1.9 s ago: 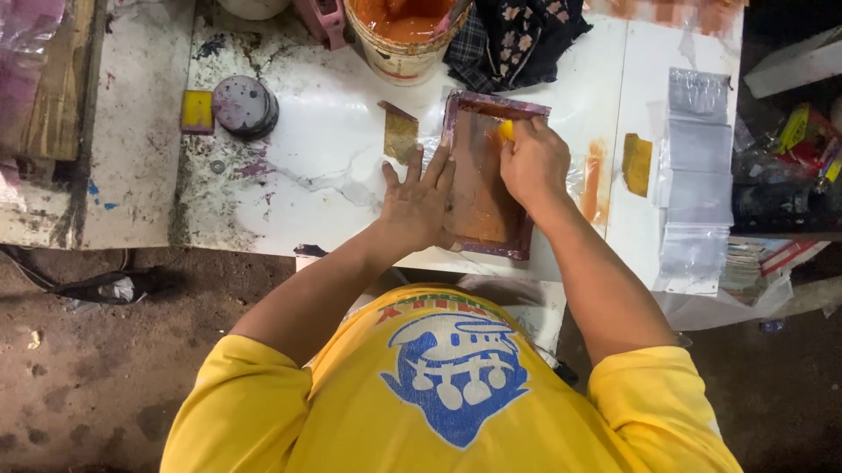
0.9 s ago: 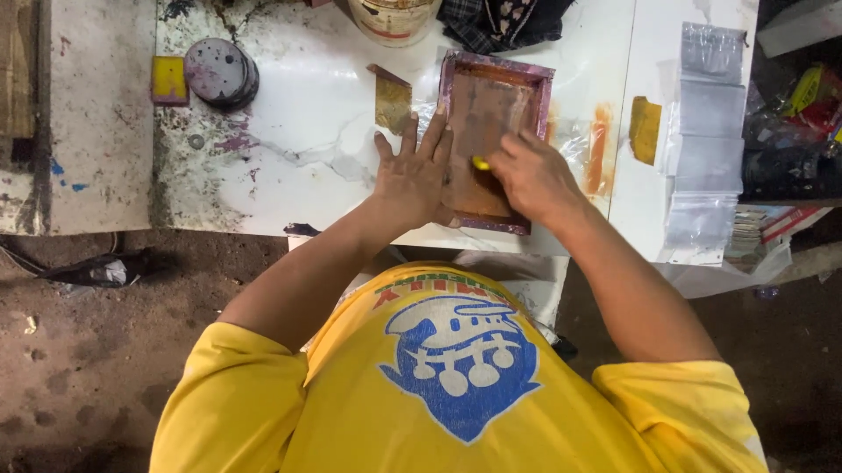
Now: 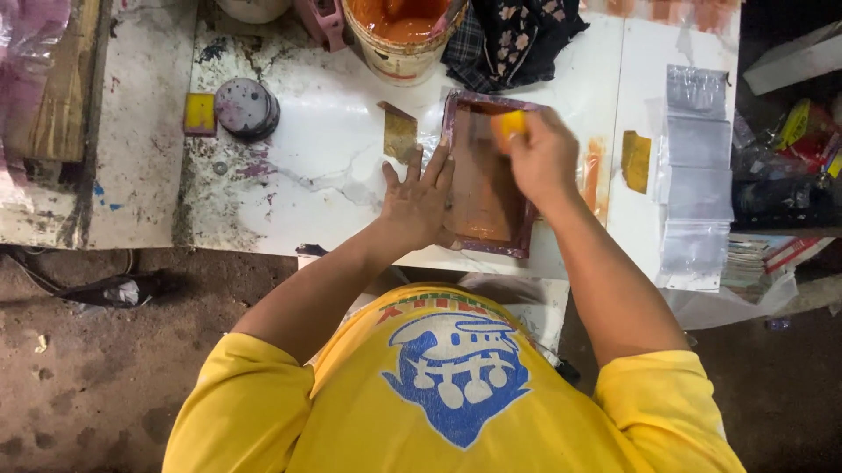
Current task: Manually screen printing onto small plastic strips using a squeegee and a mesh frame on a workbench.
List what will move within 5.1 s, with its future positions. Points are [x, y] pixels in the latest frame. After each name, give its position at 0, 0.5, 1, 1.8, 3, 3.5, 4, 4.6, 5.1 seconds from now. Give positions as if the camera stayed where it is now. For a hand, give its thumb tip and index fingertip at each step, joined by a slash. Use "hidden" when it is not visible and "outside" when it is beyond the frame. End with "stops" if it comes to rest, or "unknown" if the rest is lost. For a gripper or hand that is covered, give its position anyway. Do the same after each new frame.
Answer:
small yellow squeegee: [512, 125] [501, 114] [489, 155] [484, 210] [485, 241] [485, 241] [452, 244] [397, 254] [420, 244]
purple-edged mesh printing frame: [491, 176] [489, 172] [493, 170] [493, 171] [488, 177] [489, 176] [469, 169] [398, 178] [420, 172]
left hand: [455, 245]/[450, 163] [454, 245]/[449, 163] [454, 242]/[451, 160] [453, 243]/[451, 162] [444, 202]/[426, 164] [445, 188]/[429, 192] [427, 176]/[411, 182] [347, 190]/[335, 202] [373, 186]/[362, 192]
right hand: [514, 136]/[517, 128] [507, 128]/[514, 123] [495, 159]/[500, 165] [496, 218]/[498, 218] [612, 217]/[620, 200] [602, 212]/[606, 207] [604, 211]/[606, 209] [600, 216]/[606, 218] [609, 221]/[612, 213]

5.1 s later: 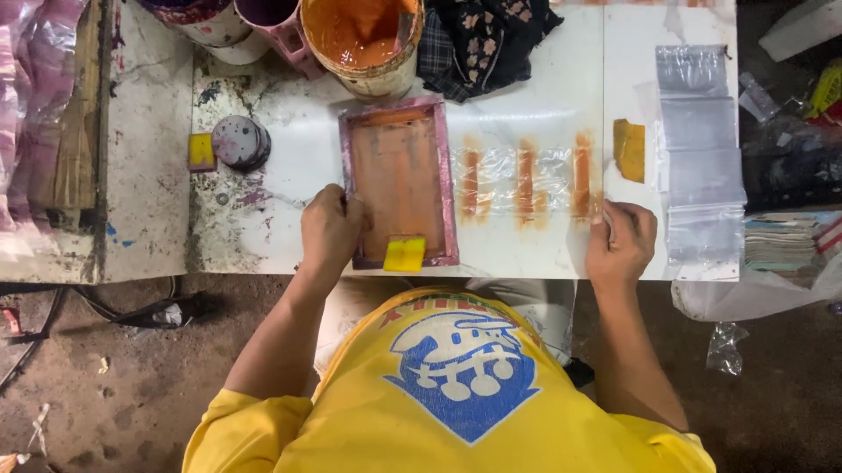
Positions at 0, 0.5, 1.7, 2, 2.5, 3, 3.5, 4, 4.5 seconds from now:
purple-edged mesh printing frame: [399, 184] [409, 180] [415, 178] stops
left hand: [356, 202]/[347, 208] [363, 191]/[358, 192] [368, 189]/[361, 192] stops
right hand: [600, 215]/[601, 206] [537, 231]/[536, 220] [473, 253]/[473, 236] [469, 218]/[468, 195] [369, 101]/[371, 81] [477, 241]/[474, 231] [464, 249]/[462, 234] stops

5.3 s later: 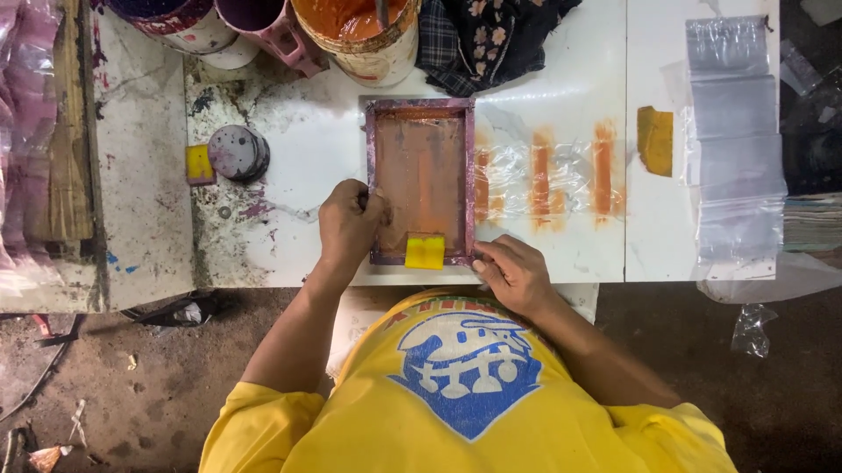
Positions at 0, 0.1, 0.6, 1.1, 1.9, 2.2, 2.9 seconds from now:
purple-edged mesh printing frame: [421, 181] [422, 182] [421, 181] [421, 181] [421, 180] [421, 181] [401, 184]
left hand: [375, 196]/[367, 196] [375, 194]/[367, 196] [374, 194]/[367, 195] [377, 192]/[367, 196] [376, 193]/[367, 199] [376, 192]/[365, 193] [392, 251]/[365, 206]
right hand: [475, 260]/[473, 247] [476, 259]/[473, 246] [476, 258]/[472, 245] [474, 258]/[473, 246] [473, 256]/[472, 245] [473, 257]/[474, 244] [431, 249]/[428, 235]

